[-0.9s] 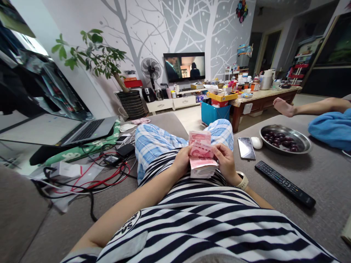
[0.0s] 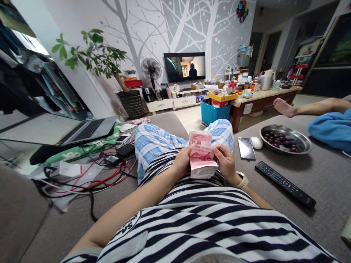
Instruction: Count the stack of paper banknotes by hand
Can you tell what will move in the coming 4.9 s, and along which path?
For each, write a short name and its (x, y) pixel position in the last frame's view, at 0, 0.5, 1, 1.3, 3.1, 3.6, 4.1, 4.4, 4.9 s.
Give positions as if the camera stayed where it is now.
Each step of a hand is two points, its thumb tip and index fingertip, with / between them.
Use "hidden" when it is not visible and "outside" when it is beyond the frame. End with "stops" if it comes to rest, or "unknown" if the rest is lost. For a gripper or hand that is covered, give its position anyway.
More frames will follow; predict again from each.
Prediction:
left hand: (202, 152)/(202, 149) (199, 146)/(202, 146) stops

